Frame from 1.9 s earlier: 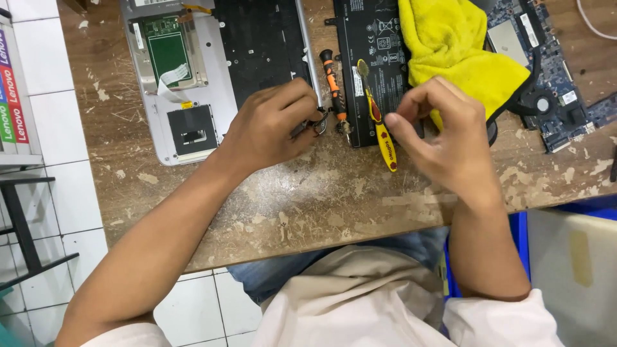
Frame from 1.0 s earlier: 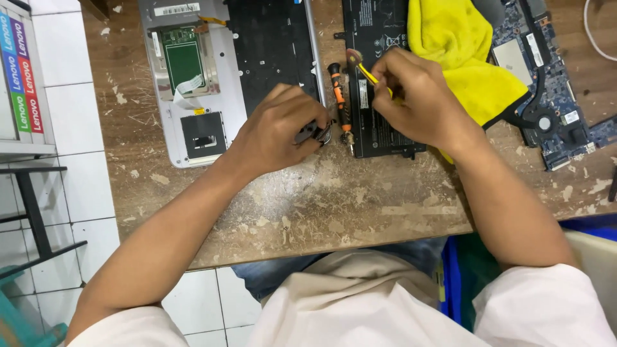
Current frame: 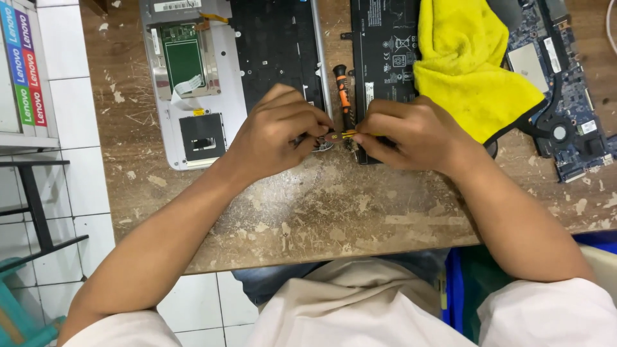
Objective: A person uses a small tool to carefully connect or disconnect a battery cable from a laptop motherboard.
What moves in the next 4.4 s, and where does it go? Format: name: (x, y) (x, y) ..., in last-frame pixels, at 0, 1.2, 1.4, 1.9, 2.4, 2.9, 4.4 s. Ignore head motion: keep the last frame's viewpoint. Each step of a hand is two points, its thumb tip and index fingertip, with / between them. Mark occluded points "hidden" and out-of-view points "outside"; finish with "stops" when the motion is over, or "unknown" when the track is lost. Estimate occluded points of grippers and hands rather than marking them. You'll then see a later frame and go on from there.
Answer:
left hand: (322, 130)/(317, 139) (324, 133)/(314, 141) (323, 134)/(315, 141) (321, 137)/(314, 141) (323, 139)/(314, 141) (320, 138)/(317, 138) (304, 143)/(309, 142)
right hand: (357, 133)/(363, 135) (359, 130)/(365, 132) (355, 133)/(363, 136) (349, 138)/(356, 143) (346, 141)/(352, 146) (348, 130)/(353, 132) (351, 124)/(357, 127)

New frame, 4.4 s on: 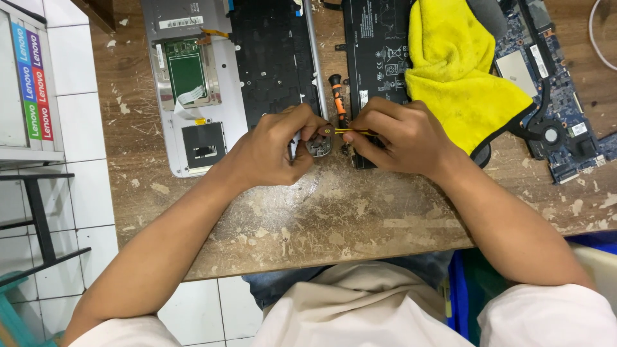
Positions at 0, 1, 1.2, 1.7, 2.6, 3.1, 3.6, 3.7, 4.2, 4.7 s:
left hand: (301, 148)/(306, 147) (322, 134)/(305, 127) (319, 131)/(302, 124) (317, 132)/(303, 123) (318, 134)/(303, 121) (320, 133)/(307, 116) (321, 138)/(308, 123) (321, 137)/(308, 122) (321, 140)/(307, 126) (320, 137)/(304, 125)

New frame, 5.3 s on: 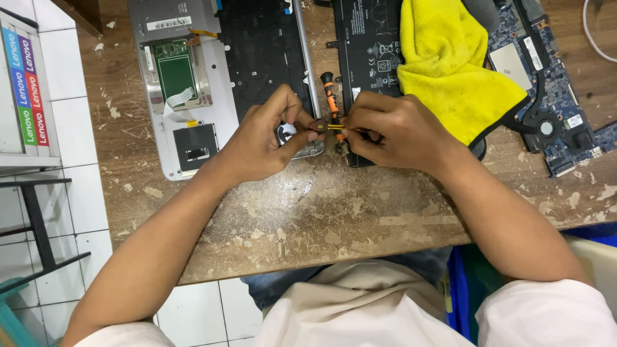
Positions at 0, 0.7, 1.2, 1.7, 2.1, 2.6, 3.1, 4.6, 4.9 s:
right hand: (346, 127)/(350, 133) (350, 123)/(364, 128) (351, 122)/(363, 128) (351, 122)/(362, 127) (351, 124)/(364, 130) (349, 124)/(361, 134) stops

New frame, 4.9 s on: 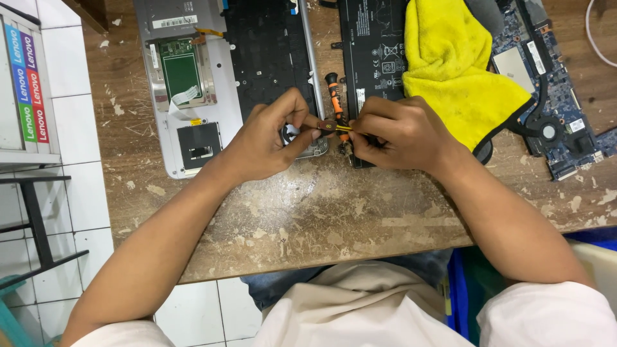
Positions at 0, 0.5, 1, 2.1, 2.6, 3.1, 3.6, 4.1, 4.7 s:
right hand: (351, 127)/(361, 136) (355, 125)/(366, 135) (359, 124)/(374, 135) (352, 129)/(360, 138) (348, 133)/(354, 141) (344, 134)/(350, 139) (354, 132)/(363, 138) stops

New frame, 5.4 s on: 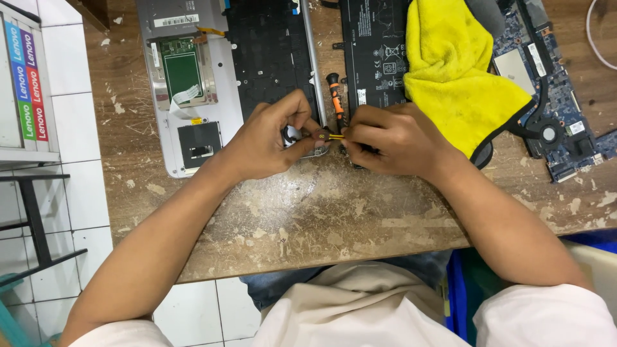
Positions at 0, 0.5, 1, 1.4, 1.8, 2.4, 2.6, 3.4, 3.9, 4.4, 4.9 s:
yellow and red toothbrush: (364, 139) (377, 131) (370, 134) (366, 140) (362, 139) (378, 124) (375, 129) (362, 135) (380, 130) (372, 136) (366, 136)
right hand: (344, 135)/(355, 144) (355, 128)/(366, 133) (351, 131)/(368, 139) (347, 137)/(355, 144) (342, 135)/(346, 140) (359, 116)/(358, 118) (357, 119)/(355, 122) (343, 131)/(345, 136) (357, 125)/(365, 128) (351, 131)/(367, 140) (347, 131)/(353, 138)

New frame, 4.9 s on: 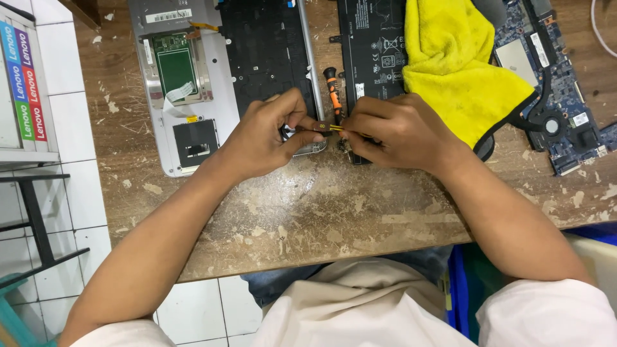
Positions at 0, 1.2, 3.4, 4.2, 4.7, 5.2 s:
yellow and red toothbrush: (364, 132) (370, 127) (383, 112) stops
small black connector with cable: (323, 129) (322, 127) (317, 123) (311, 120) (318, 118) (319, 123)
left hand: (320, 137)/(299, 132) (319, 136)/(294, 123) (310, 124)/(298, 123) (306, 120)/(290, 124) (312, 116)/(296, 118) (313, 119)/(295, 117)

